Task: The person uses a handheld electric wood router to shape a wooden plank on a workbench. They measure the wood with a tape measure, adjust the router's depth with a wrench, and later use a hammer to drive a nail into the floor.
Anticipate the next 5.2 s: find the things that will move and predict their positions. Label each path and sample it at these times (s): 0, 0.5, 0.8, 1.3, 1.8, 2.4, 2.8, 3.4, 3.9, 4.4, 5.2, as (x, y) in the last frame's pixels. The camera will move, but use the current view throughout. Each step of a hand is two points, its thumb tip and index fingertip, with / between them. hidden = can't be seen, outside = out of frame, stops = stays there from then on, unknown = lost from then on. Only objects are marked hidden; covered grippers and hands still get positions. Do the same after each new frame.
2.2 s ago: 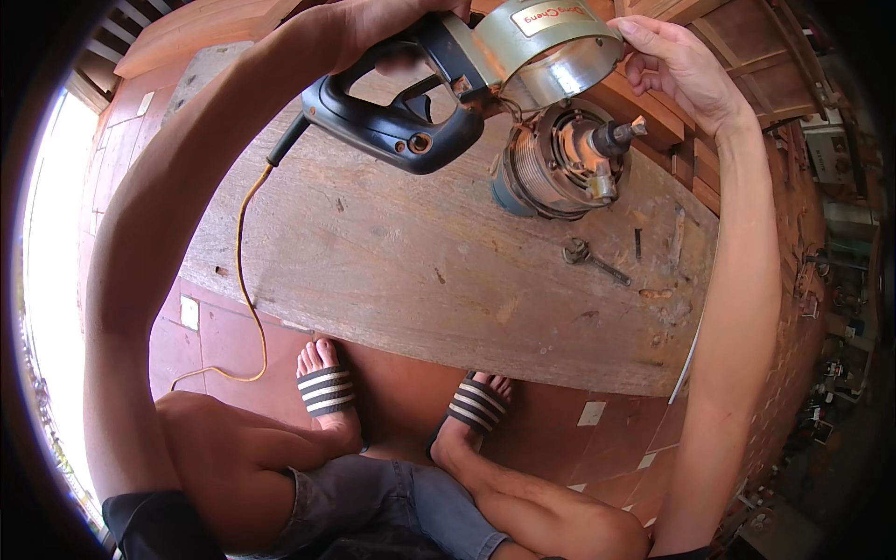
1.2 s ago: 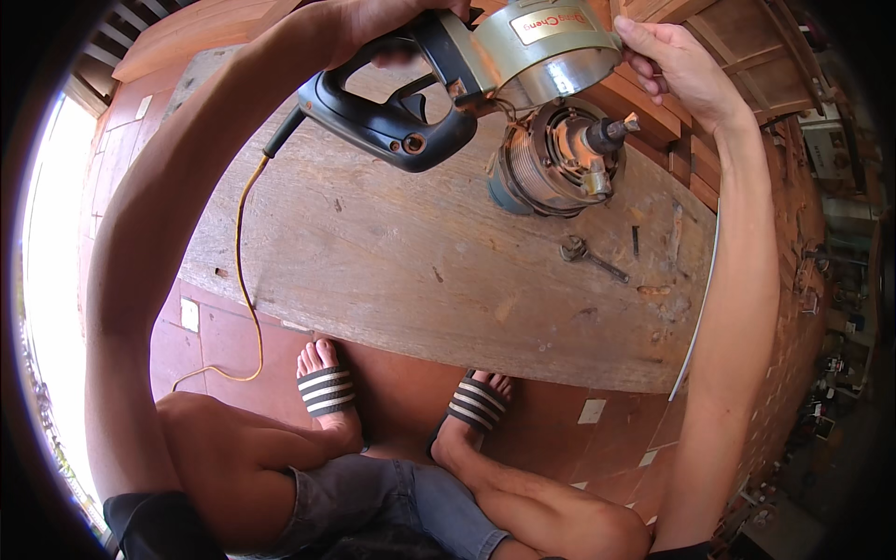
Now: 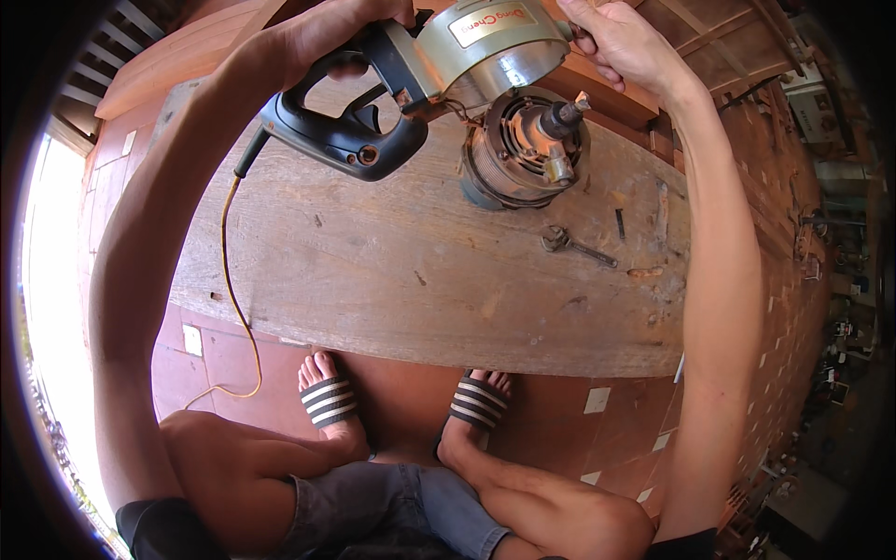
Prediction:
metal router base with black handle: (424, 73) (409, 65) (386, 45) (315, 38) (275, 24) (282, 33) (278, 36) (327, 42) (369, 93) (382, 98) (406, 89)
left hand: (404, 15)/(398, 43) (399, 13)/(394, 45) (370, 14)/(383, 32) (292, 12)/(322, 24) (276, 25)/(293, 23) (272, 26)/(303, 37) (257, 28)/(295, 36) (311, 29)/(331, 43) (367, 74)/(387, 107) (360, 83)/(374, 111) (383, 51)/(385, 75)
right hand: (557, 14)/(566, 48) (537, 16)/(542, 44) (521, 3)/(540, 41) (521, 18)/(518, 26) (533, 53)/(516, 42) (516, 63)/(506, 53) (514, 65)/(512, 58) (519, 80)/(528, 79) (637, 122)/(628, 136) (612, 92)/(611, 119) (509, 13)/(540, 56)

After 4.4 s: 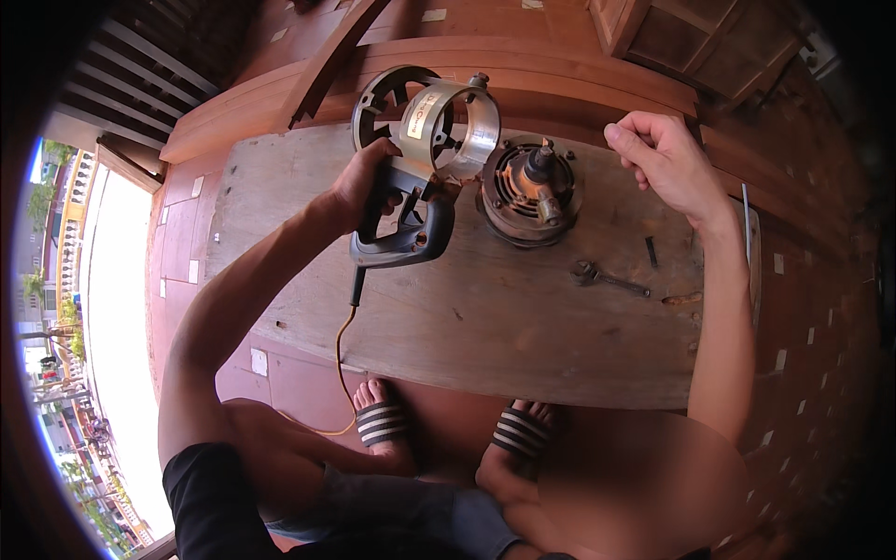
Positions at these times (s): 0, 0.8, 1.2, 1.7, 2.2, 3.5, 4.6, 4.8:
metal router base with black handle: (417, 157) (432, 149) (432, 139) (446, 143) (446, 138) (376, 144) (363, 137) (359, 139)
left hand: (396, 145)/(413, 168) (406, 118)/(414, 138) (406, 111)/(425, 123) (417, 108)/(419, 132) (418, 109)/(421, 135) (361, 121)/(390, 121) (333, 120)/(371, 115) (324, 130)/(359, 113)
right hand: (606, 125)/(616, 152) (506, 67)/(544, 101) (520, 66)/(547, 98) (528, 62)/(550, 96) (530, 63)/(539, 85) (498, 56)/(513, 82) (484, 55)/(501, 82) (484, 53)/(501, 82)

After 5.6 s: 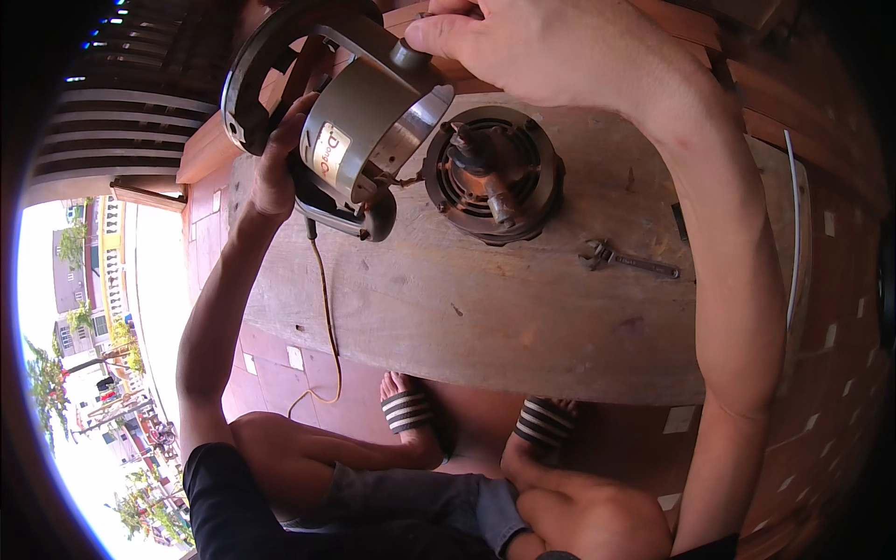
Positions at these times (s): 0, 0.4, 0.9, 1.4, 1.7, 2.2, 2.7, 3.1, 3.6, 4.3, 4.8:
metal router base with black handle: (333, 140) (366, 135) (373, 138) (364, 138) (369, 140) (363, 131) (384, 109) (367, 121) (351, 116) (278, 138) (284, 131)
left hand: (295, 120)/(325, 95) (324, 97)/(346, 107) (334, 103)/(352, 114) (328, 103)/(347, 106) (328, 110)/(344, 99) (321, 99)/(339, 95) (339, 69)/(364, 85) (319, 81)/(339, 74) (283, 110)/(289, 79) (249, 163)/(261, 136) (249, 160)/(268, 136)
right hand: (438, 24)/(483, 78) (450, 19)/(479, 52) (447, 16)/(481, 44) (450, 25)/(488, 48) (462, 16)/(493, 51) (451, 1)/(488, 36) outside/(492, 21) outside/(516, 23) (534, 31)/(552, 72) (597, 218)/(603, 178) (677, 204)/(675, 202)

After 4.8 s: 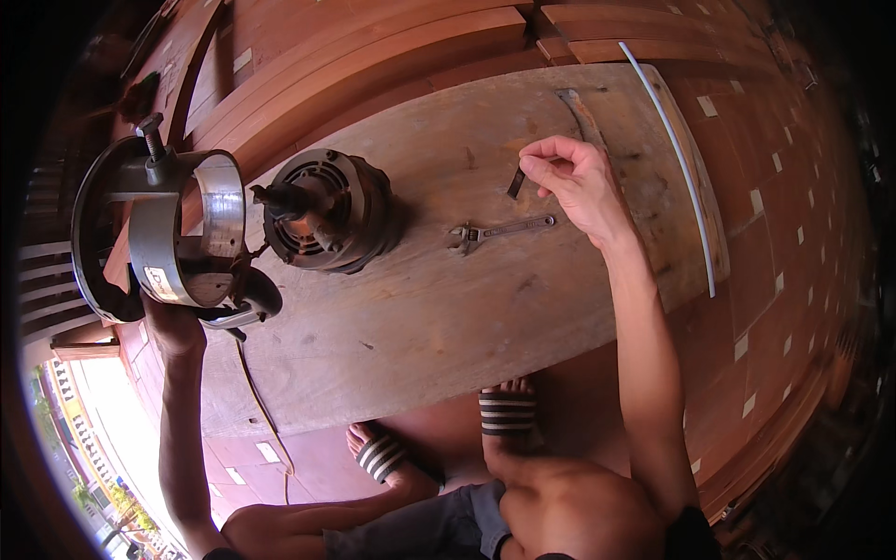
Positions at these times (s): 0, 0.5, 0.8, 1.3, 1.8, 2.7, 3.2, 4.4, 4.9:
metal router base with black handle: (168, 245) (187, 239) (197, 239) (204, 238) (221, 240) (248, 246) (256, 248) (272, 264) (231, 291)
small dark metal strip: (518, 181) (502, 252) (491, 308) (493, 345) (497, 349) (475, 345) (513, 314) (461, 282) (394, 289)
left hand: (148, 282)/(157, 254) (159, 274)/(179, 240) (165, 265)/(181, 225) (176, 260)/(184, 226) (183, 253)/(195, 224) (220, 242)/(244, 250) (238, 241)/(270, 255) (268, 276)/(323, 277) (266, 346)/(279, 351)
right hand: (520, 159)/(520, 158) (506, 255)/(506, 215) (503, 313)/(500, 327) (489, 376)/(495, 391) (467, 346)/(498, 368) (434, 350)/(492, 357) (468, 311)/(511, 315) (438, 286)/(454, 265) (396, 309)/(392, 274)

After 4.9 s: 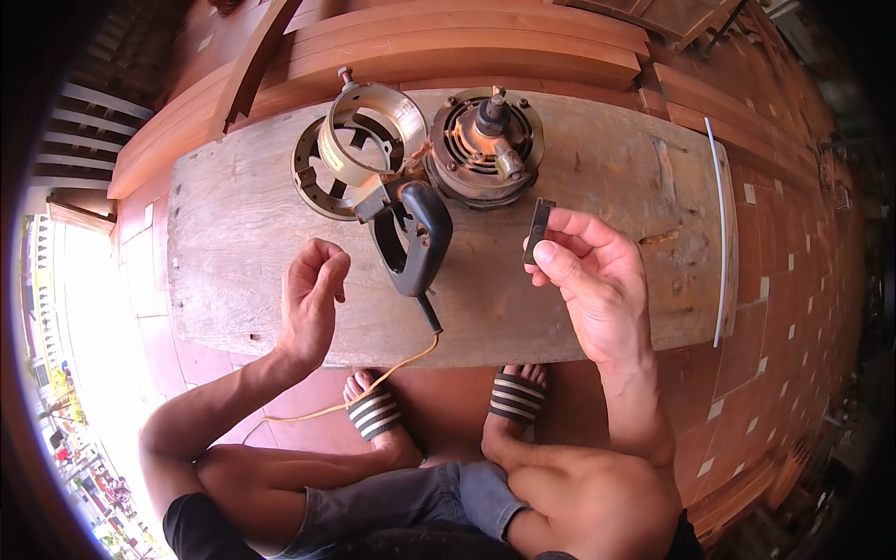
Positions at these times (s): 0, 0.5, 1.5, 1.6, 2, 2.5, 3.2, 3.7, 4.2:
small dark metal strip: (538, 232) (472, 257) (472, 264) (471, 264) (481, 262) (489, 262) stops
left hand: (341, 251)/(348, 262) (453, 262)/(454, 243) (456, 275)/(467, 250) (454, 272)/(468, 249) (448, 264)/(465, 238) (462, 268)/(473, 252) (458, 278)/(473, 248) (464, 279)/(478, 259) (458, 271)/(476, 254)
right hand: (539, 248)/(534, 220) (489, 270)/(478, 254) (487, 272)/(493, 264) (490, 268)/(492, 263) (512, 265)/(494, 252) (517, 258)/(498, 247) (542, 244)/(507, 227) (538, 250)/(508, 230) (536, 253)/(511, 239)

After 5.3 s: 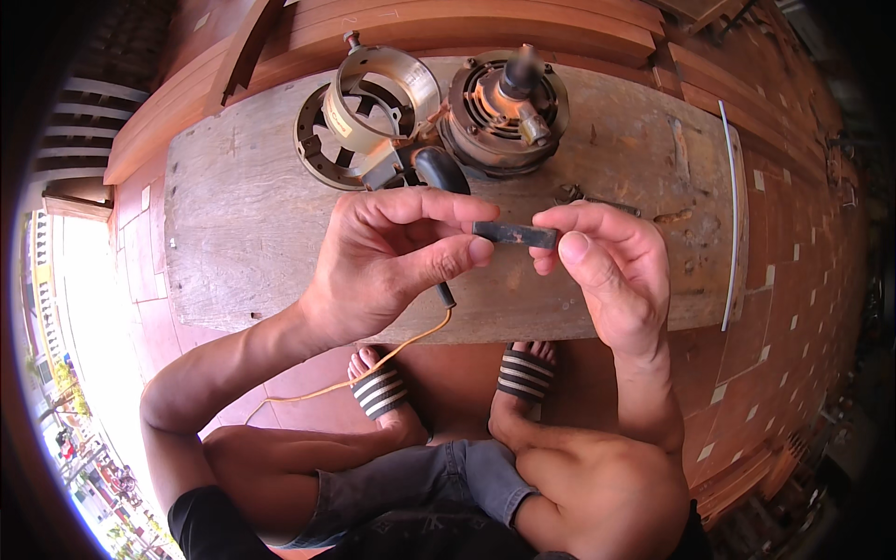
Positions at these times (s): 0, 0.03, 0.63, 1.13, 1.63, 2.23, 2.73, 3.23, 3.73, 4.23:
small dark metal strip: (514, 234) (514, 234) (504, 236) (530, 245) (718, 309) (692, 519) (697, 484) (665, 473) (701, 427) hidden
left hand: (472, 252)/(486, 212) (472, 251)/(487, 211) (484, 251)/(500, 216) (497, 242)/(516, 202) (725, 292)/(727, 266) (695, 514)/(703, 504) (703, 486)/(709, 477) (667, 479)/(673, 469) (695, 437)/(703, 415) (571, 452)/(576, 432)
right hand: (561, 240)/(537, 219) (562, 239)/(537, 219) (524, 235)/(532, 248) (562, 257)/(547, 264) (730, 341)/(714, 338) (682, 540)/(677, 535) outside (628, 546)/(629, 545) (705, 470)/(704, 465) (683, 417)/(681, 408)

